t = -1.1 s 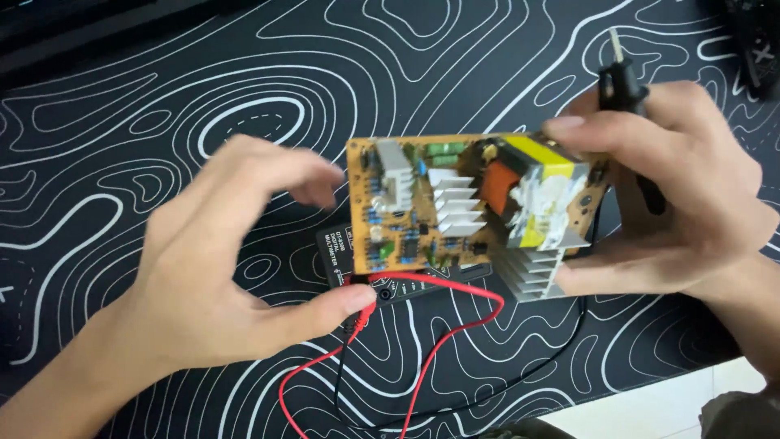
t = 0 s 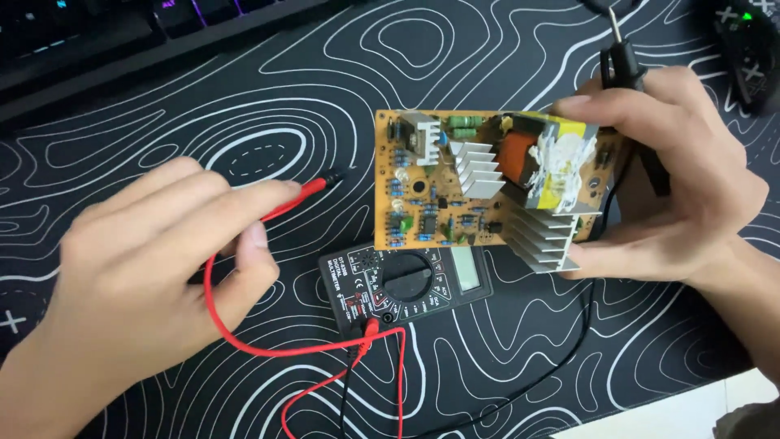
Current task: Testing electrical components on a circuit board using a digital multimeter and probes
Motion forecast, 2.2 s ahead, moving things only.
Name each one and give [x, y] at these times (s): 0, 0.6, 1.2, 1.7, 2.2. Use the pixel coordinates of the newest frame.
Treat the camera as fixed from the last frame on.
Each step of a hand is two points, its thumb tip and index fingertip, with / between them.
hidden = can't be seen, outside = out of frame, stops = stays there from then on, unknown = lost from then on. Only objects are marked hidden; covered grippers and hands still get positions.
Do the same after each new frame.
red multimeter probe: [290, 200] [281, 197] [252, 249] [262, 246] [262, 253]
left hand: [242, 204]/[290, 195] [279, 209]/[290, 185] [269, 243]/[262, 221] [280, 238]/[267, 214] [271, 240]/[274, 223]
right hand: [549, 265]/[583, 103] [542, 256]/[584, 104] [542, 259]/[578, 115] stops

